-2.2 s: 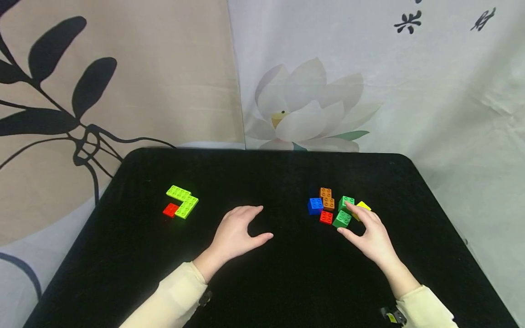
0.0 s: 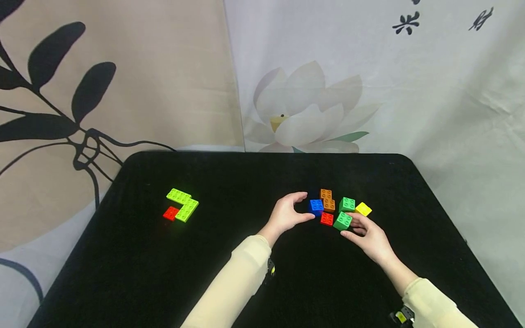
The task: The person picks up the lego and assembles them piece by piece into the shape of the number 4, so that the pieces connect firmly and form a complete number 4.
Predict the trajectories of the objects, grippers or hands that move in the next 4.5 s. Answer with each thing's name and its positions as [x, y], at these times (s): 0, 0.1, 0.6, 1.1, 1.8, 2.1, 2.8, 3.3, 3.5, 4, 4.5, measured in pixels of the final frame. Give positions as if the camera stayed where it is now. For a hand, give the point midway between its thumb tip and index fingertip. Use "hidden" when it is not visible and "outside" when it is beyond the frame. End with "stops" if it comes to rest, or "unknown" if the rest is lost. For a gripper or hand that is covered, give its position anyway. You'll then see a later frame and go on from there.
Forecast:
blue square brick: [316, 207] [316, 207] [316, 207] [317, 208] [315, 208] [312, 210] [288, 211] [271, 210] [265, 208] [257, 204] [259, 203]
green square brick: [342, 221] [342, 221] [342, 221] [342, 221] [343, 222] [343, 221] [338, 226] [311, 221] [299, 219] [282, 215] [274, 213]
left hand: [305, 203] [306, 204] [309, 204] [310, 206] [309, 207] [306, 207] [281, 208] [264, 208] [257, 205] [249, 202] [251, 201]
right hand: [339, 221] [339, 222] [339, 222] [339, 222] [339, 222] [340, 222] [335, 226] [308, 221] [296, 219] [279, 214] [272, 213]

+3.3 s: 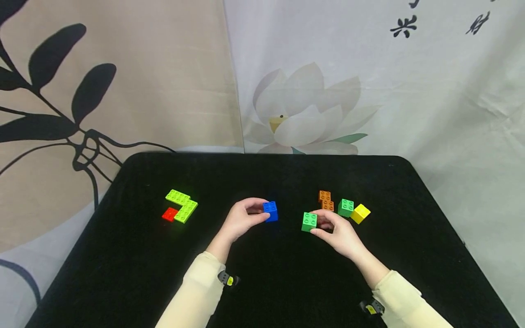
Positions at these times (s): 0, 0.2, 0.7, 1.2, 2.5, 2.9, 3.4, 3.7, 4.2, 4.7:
blue square brick: [270, 211] [264, 209] [256, 205] [258, 204] [271, 207] stops
green square brick: [309, 222] [298, 219] [282, 215] [273, 214] [272, 221] stops
left hand: [263, 209] [256, 206] [248, 203] [250, 202] [265, 205] stops
right hand: [307, 222] [295, 220] [278, 215] [271, 214] stops

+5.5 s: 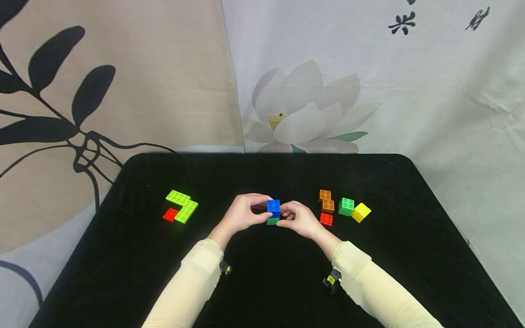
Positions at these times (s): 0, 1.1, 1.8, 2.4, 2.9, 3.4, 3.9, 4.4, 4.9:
left hand: [268, 208] [268, 209] [267, 208] [266, 204] [261, 203] [247, 203] [221, 201] [196, 202] [180, 206]

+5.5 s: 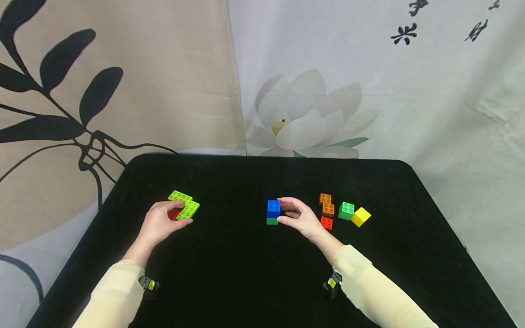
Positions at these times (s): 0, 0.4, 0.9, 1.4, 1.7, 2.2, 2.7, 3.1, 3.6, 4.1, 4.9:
lime green flat brick: [189, 210] [190, 210] [191, 211] [193, 213] [192, 212] [193, 204] [210, 203] [231, 200] [253, 198] [266, 200] [269, 203]
left hand: [183, 211] [185, 212] [187, 213] [188, 214] [188, 212] [189, 205] [206, 203] [226, 201] [249, 198] [262, 199] [266, 202]

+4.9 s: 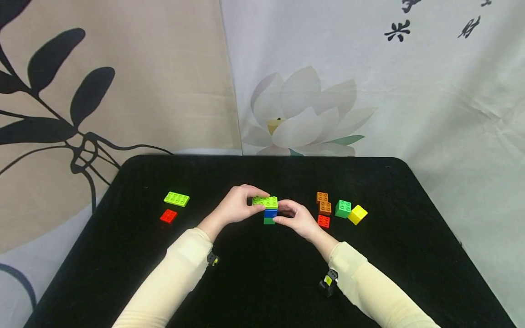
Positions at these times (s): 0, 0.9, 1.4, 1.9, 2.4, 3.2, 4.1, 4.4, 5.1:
left hand: [262, 202] [262, 204] [262, 204] [262, 204] [262, 204] [259, 202] [195, 184] [180, 183] [173, 194]

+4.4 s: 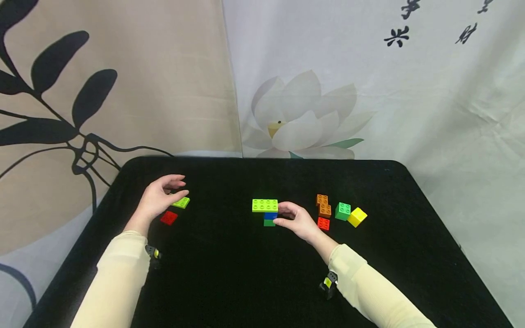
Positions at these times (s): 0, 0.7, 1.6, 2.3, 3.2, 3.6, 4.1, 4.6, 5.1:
lime green flat brick: [181, 202] [181, 202] [178, 201] [178, 202] [187, 194] [203, 194] [228, 198] [248, 201] [254, 203]
left hand: [181, 185] [173, 195] [176, 200] [177, 202] [185, 194] [201, 194] [226, 198] [247, 201] [253, 203]

